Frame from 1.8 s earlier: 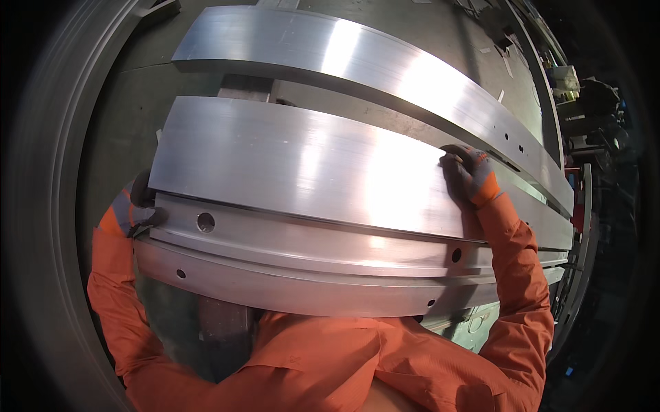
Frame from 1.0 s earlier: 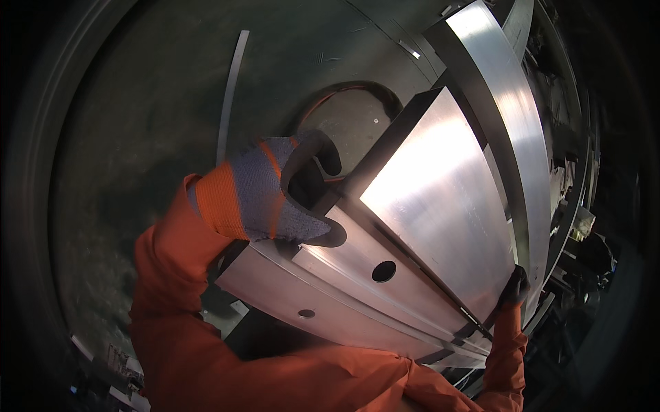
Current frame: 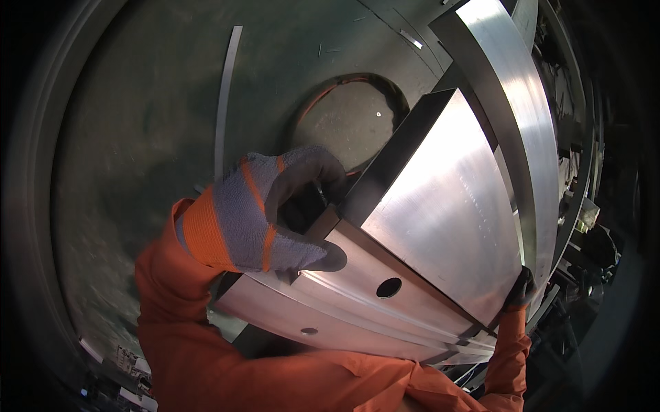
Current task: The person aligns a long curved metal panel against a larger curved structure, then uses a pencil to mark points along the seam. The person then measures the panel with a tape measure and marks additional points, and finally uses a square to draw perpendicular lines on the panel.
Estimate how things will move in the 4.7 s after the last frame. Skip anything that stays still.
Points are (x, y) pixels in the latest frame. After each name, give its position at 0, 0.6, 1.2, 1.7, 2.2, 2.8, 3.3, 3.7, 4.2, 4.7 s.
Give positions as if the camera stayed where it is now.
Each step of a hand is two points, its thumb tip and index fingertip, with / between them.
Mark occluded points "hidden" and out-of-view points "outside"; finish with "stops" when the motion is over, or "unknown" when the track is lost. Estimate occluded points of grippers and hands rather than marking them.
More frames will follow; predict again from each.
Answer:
wide aluminium tube with lock: (459, 216) (458, 215) (457, 217) (457, 216) (456, 216) (457, 215) (460, 222) (468, 222) (448, 213) (476, 270)
aluminium profile with large holes: (407, 306) (403, 309) (401, 310) (400, 310) (400, 310) (402, 306) (409, 309) (415, 319) (391, 310) (423, 305)
left hand: (336, 262)/(335, 202) (330, 267)/(333, 209) (330, 266)/(341, 205) (335, 261)/(347, 207) (332, 263)/(342, 212) (333, 258)/(328, 214) (331, 251)/(320, 186) (336, 244)/(325, 193) (318, 244)/(300, 185) (218, 119)/(230, 87)
right hand: (525, 271)/(516, 269) (523, 274)/(514, 271) (524, 273)/(515, 270) (526, 272)/(515, 268) (524, 272)/(516, 268) (524, 271)/(516, 268) (523, 271)/(513, 272) (526, 272)/(516, 271) (523, 274)/(514, 271) (520, 261)/(512, 254)

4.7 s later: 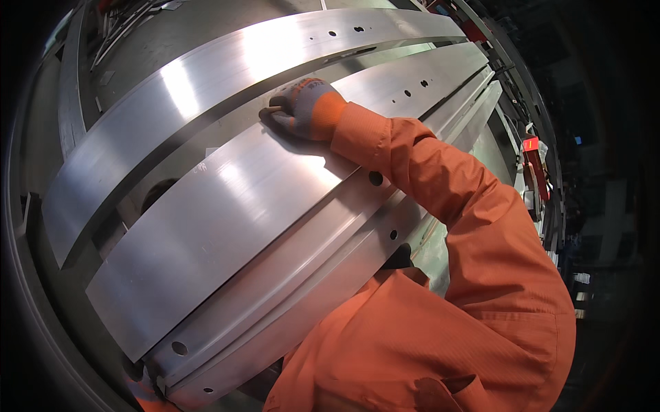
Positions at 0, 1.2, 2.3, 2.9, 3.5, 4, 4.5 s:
wide aluminium tube with lock: (284, 170) (253, 170) (354, 103) (367, 111) (378, 110) (381, 109) (385, 109)
wooden pencil: (271, 109) (267, 104) (240, 100) (460, 94) (469, 115) (462, 124) (456, 126)
aluminium profile with large holes: (335, 221) (297, 224) (419, 143) stops
left hand: (141, 364)/(132, 350) (131, 349)/(123, 342) (205, 182)/(165, 154) (325, 103)/(291, 82) (355, 174)/(336, 93) (350, 165)/(343, 89) (352, 165)/(346, 88)
right hand: (266, 115)/(275, 110) (260, 109)/(269, 102) (256, 113)/(258, 121) (453, 81)/(436, 86) (458, 107)/(446, 119) (450, 117)/(438, 133) (446, 122)/(431, 144)

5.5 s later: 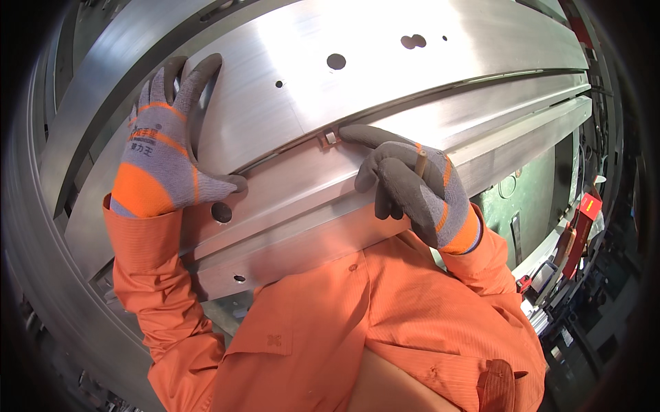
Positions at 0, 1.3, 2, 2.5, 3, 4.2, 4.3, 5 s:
wide aluminium tube with lock: (309, 82) (299, 89) (298, 90) (308, 85) stops
wooden pencil: (420, 168) (437, 120) (437, 119) (395, 161) (355, 184) (353, 184) (355, 184) (383, 185)
right hand: (381, 188)/(370, 187) (412, 122)/(414, 120) (416, 119)/(414, 117) (376, 165)/(375, 150) (339, 176)/(331, 164) (339, 176)/(329, 159) (339, 175)/(330, 158) (362, 180)/(343, 164)

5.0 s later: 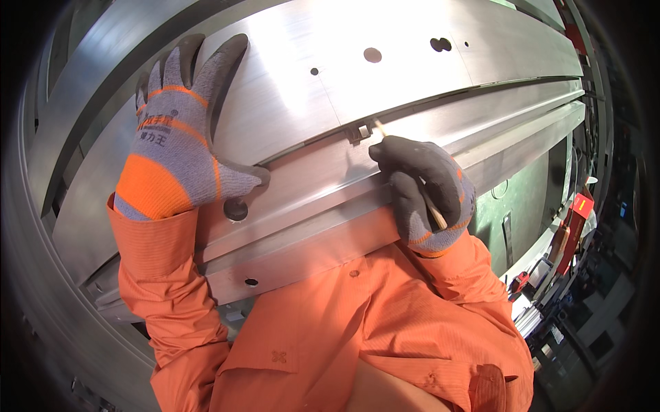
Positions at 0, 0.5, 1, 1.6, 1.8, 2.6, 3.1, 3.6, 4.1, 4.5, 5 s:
wide aluminium tube with lock: (340, 75) (335, 73) (335, 74) (332, 79) (326, 79) (324, 79) (319, 81) (305, 87) (305, 86) (306, 84) (319, 82)
wooden pencil: (415, 180) (361, 155) (371, 151) (441, 139) (429, 143) (428, 143) (481, 120) (477, 119) (482, 119) (481, 119) (512, 131)
left hand: (242, 163)/(249, 41) (231, 167)/(245, 40) (232, 171)/(244, 41) (230, 170)/(243, 40) (232, 172)/(240, 42) (225, 175)/(236, 43) (227, 177)/(239, 42) (234, 181)/(231, 43) (247, 182)/(229, 44) (233, 176)/(237, 43) (227, 177)/(238, 42)
right hand: (391, 176)/(377, 158) (379, 195)/(358, 175) (389, 187)/(369, 169) (421, 142)/(414, 126) (410, 140)/(407, 125) (412, 145)/(407, 130) (465, 118)/(464, 106) (460, 121)/(460, 108) (465, 115)/(462, 108) (465, 119)/(465, 107) (506, 125)/(503, 106)

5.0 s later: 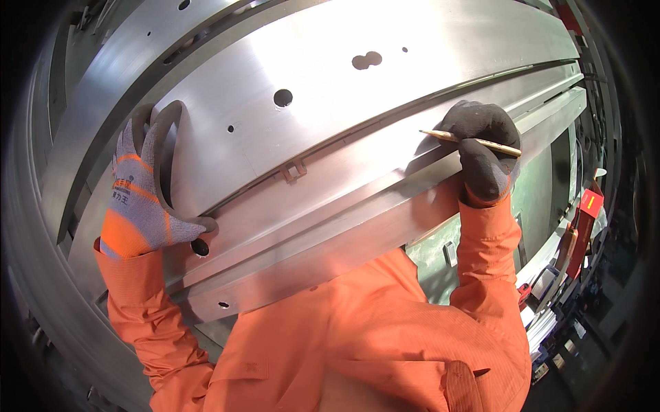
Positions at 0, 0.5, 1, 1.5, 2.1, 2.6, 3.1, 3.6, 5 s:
wide aluminium tube with lock: (268, 118) (235, 65) (223, 23) stops
wooden pencil: (472, 142) (462, 2) (540, 52) (578, 93) hidden hidden hidden hidden hidden
aluminium profile with large holes: (309, 194) (309, 194) (309, 194) (309, 194) (309, 194) (309, 194) (309, 194) (309, 194) (330, 171)
aluminium profile with small holes: (332, 244) (332, 244) (332, 244) (332, 244) (407, 171) (384, 162) (370, 182) (361, 197) (349, 192)
left hand: (191, 219)/(175, 107) (120, 184)/(141, 104) (92, 89)/(97, 75) (144, 222)/(120, 160) (256, 293)/(239, 222) (243, 290)/(242, 256) (245, 301)/(248, 270) (269, 306)/(243, 252) (207, 252)/(209, 219)
right hand: (464, 136)/(459, 113) (425, 32)/outside outside (586, 102)/(585, 73) (494, 152)/(474, 148) (514, 164)/(503, 161) (481, 159)/(471, 140) (475, 162)/(478, 143) (487, 150)/(467, 150)

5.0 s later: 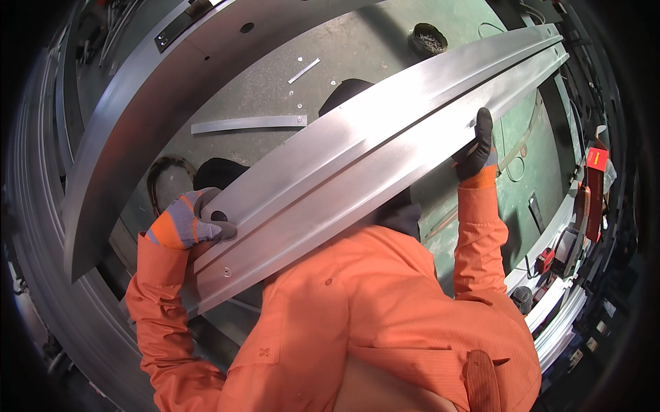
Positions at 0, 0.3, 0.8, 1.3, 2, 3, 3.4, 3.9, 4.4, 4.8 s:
aluminium profile with large holes: (335, 139) (335, 140) (346, 133) (362, 121) (402, 94) (414, 81) (355, 127) (349, 126) (343, 127) (342, 128)
aluminium profile with small holes: (361, 180) (359, 183) (363, 183) (382, 167) (420, 139) (427, 120) (374, 170) (369, 167) (364, 168) (363, 169)
left hand: (229, 235)/(230, 207) (232, 236)/(234, 206) (239, 244)/(237, 173) (249, 251)/(244, 177) (250, 253)/(243, 186) (246, 240)/(235, 180) (248, 241)/(242, 181) stops
right hand: (481, 118)/(463, 123) (479, 116)/(467, 115) (468, 116)/(471, 110) (481, 117)/(463, 115) (473, 128)/(461, 127) (480, 100)/(474, 92) (496, 106)/(483, 99) (496, 103)/(482, 101) (496, 105)/(484, 100) (505, 108)/(491, 96)

